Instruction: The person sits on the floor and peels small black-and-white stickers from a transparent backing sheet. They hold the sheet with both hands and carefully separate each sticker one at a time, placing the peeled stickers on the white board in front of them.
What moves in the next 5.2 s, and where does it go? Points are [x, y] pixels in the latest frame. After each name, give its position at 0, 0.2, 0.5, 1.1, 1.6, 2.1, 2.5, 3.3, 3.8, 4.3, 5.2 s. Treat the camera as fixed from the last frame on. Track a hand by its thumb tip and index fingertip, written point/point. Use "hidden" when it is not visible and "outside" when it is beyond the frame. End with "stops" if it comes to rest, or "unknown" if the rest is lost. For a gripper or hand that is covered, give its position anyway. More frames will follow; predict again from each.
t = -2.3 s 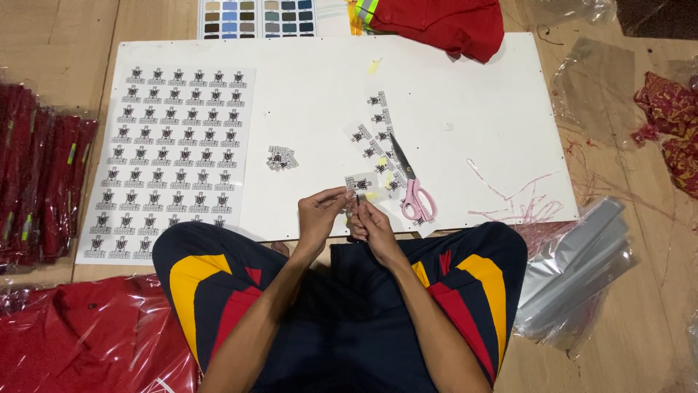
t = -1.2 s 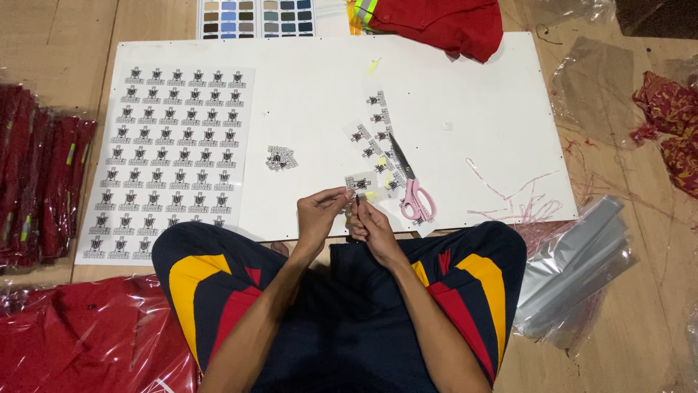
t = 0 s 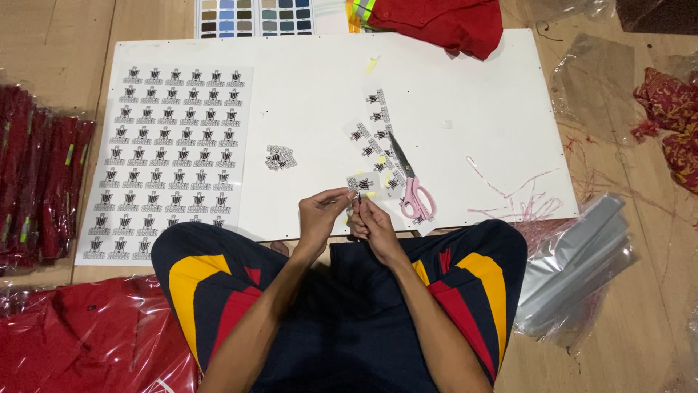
small black thread snips: [359, 203] [359, 203] [359, 204] [359, 203] [383, 202] [383, 200] [384, 199] [365, 207] stops
left hand: [354, 196]/[350, 188] [355, 195]/[350, 187] [355, 196]/[350, 187] [355, 196]/[349, 187] [359, 199]/[354, 192] [359, 194]/[359, 201] [358, 196]/[359, 193] [352, 191]/[350, 183] [352, 192]/[350, 184] [353, 192]/[349, 184] [357, 196]/[353, 189]
right hand: [362, 202]/[355, 210] [361, 202]/[355, 211] [362, 202]/[355, 210] [361, 202]/[353, 211] [367, 197]/[369, 198] [370, 197]/[370, 199] [371, 197]/[369, 196] [371, 199]/[359, 194] [370, 200]/[357, 196] [371, 201]/[357, 203] [370, 201]/[356, 207]

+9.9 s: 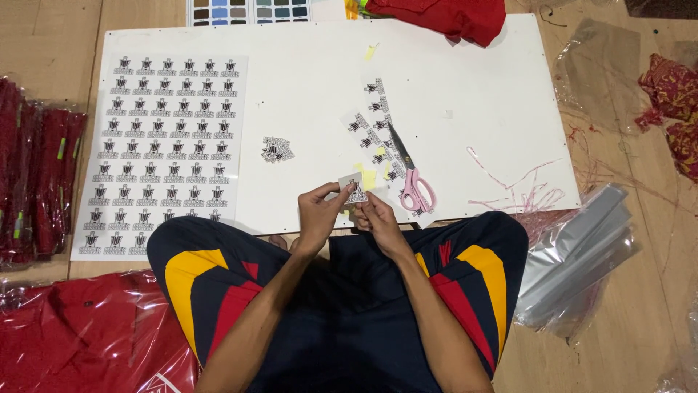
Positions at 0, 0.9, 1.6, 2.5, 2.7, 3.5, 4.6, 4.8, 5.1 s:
small transparent logo sticker piece: [352, 188] [353, 189] [356, 190] [362, 194] [362, 194] [357, 195] [365, 188] stops
small black thread snips: [362, 210] [363, 211] hidden hidden hidden hidden [386, 193] stops
left hand: [353, 189]/[351, 184] [354, 189]/[351, 185] [357, 190]/[355, 184] [356, 193]/[353, 187] [354, 194]/[353, 187] [351, 189]/[354, 181] [353, 195]/[345, 169] stops
right hand: [366, 198]/[360, 206] [365, 196]/[358, 205] [367, 197]/[358, 199] [365, 202]/[361, 201] [364, 203]/[359, 196] [366, 201]/[358, 200] [370, 196]/[375, 202] stops

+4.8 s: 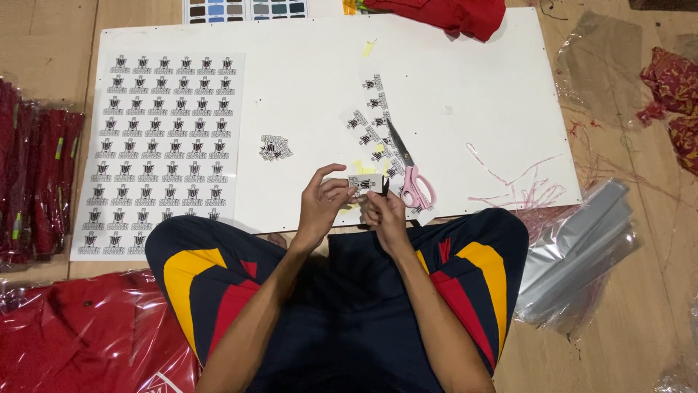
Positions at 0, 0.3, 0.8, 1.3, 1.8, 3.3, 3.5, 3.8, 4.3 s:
small transparent logo sticker piece: [365, 184] [366, 183] [344, 171] [353, 178] [358, 181] [359, 180] [359, 181] [359, 181] [352, 176]
small black thread snips: [385, 190] [383, 190] [357, 197] [362, 197] [362, 198] [365, 198] [365, 198] [365, 198] [379, 198]
left hand: [353, 191]/[344, 167] [352, 190]/[346, 169] [340, 182]/[333, 174] [351, 187]/[343, 179] [354, 191]/[346, 183] [355, 192]/[348, 184] [355, 192]/[348, 183] [354, 192]/[347, 183] [351, 186]/[346, 181]
right hand: [368, 193]/[373, 200] [367, 193]/[372, 199] [360, 196]/[350, 187] [361, 197]/[349, 188] [362, 197]/[352, 186] [364, 197]/[354, 187] [364, 198]/[356, 187] [364, 197]/[355, 187] [364, 194]/[362, 189]

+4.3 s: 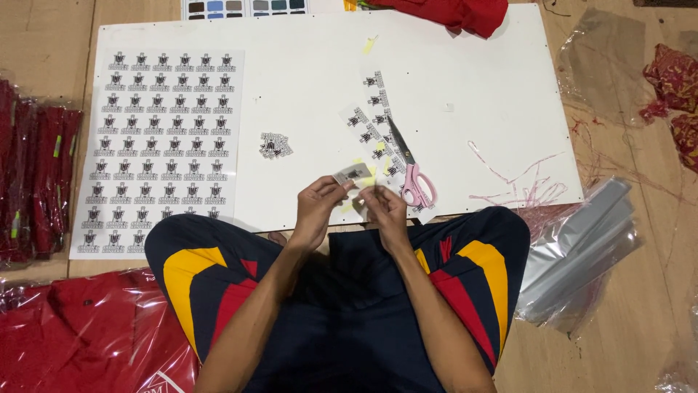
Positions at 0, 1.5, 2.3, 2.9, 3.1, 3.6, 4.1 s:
small transparent logo sticker piece: [352, 175] [349, 185] [306, 179] [354, 182] [352, 183] stops
small black thread snips: [380, 196] [373, 185] [313, 168] [373, 170] [378, 174] [375, 191] [363, 200]
left hand: [352, 184]/[347, 180] [349, 187]/[347, 177] [438, 319]/[457, 298] [347, 182]/[340, 173] [349, 185]/[345, 180] [355, 180]/[353, 174] [353, 179]/[348, 173]
right hand: [365, 193]/[363, 188] [358, 187]/[362, 187] [310, 176]/[312, 174] [361, 180]/[362, 182] [364, 182]/[363, 180] [365, 189]/[361, 183] [365, 194]/[354, 187]

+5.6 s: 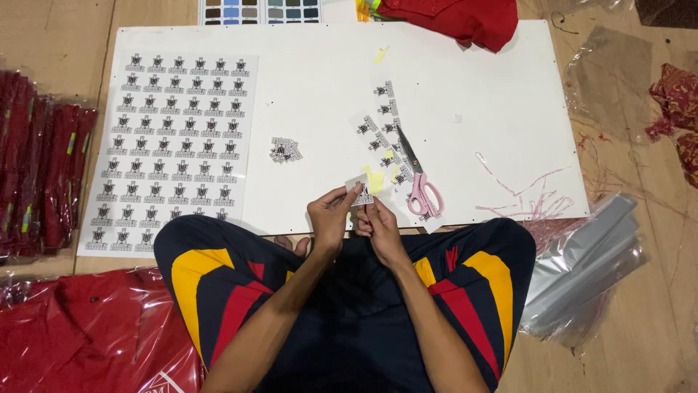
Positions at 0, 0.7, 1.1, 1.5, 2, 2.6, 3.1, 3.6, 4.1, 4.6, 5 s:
left hand: [362, 188]/[357, 183] [360, 189]/[355, 186] [359, 189]/[354, 186] [359, 189]/[355, 185] [362, 188]/[358, 185] [362, 189]/[359, 188] [365, 191]/[361, 188] [369, 191]/[365, 192] [367, 191]/[362, 197] stops

